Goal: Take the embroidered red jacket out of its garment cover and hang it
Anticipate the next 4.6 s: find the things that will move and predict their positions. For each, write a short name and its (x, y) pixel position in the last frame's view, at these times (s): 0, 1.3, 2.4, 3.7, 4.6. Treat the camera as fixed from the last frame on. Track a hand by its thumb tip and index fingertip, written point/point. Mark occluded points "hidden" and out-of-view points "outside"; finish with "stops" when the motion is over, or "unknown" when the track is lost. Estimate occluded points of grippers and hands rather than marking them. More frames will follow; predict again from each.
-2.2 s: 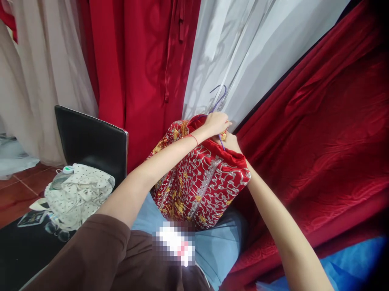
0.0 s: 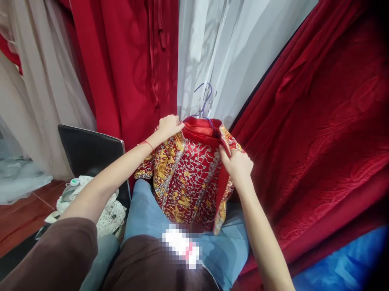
red and gold embroidered jacket: (185, 166) (191, 163) (186, 159) (190, 157) (190, 157)
left hand: (183, 123)/(179, 123) (160, 146)/(149, 136) (174, 183)/(168, 185) (172, 197)/(172, 197) (177, 206)/(179, 203)
right hand: (222, 145)/(227, 150) (225, 160)/(230, 156) (190, 187)/(197, 192) (187, 195)/(187, 197) (179, 208)/(181, 204)

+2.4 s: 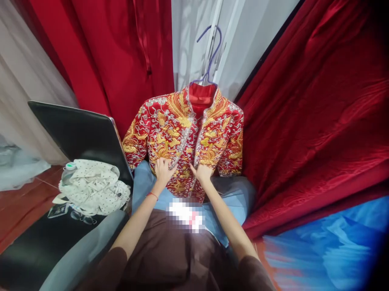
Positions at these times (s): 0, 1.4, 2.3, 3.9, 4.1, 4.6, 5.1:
left hand: (176, 163)/(170, 165) (175, 176)/(174, 176) (180, 184)/(181, 181) unknown
right hand: (192, 166)/(199, 170) (189, 173)/(189, 175) (182, 186)/(184, 182) (184, 186)/(186, 179) (184, 185)/(188, 179) (184, 182)/(187, 184) (184, 186)/(189, 194)

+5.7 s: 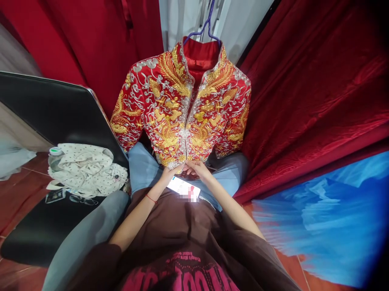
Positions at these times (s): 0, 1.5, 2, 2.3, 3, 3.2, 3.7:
right hand: (183, 160)/(184, 168) (185, 115)/(187, 121) (191, 89)/(190, 98) (191, 89)/(191, 98) (245, 76)/(244, 83) (229, 74)/(232, 75) (229, 66)/(227, 77)

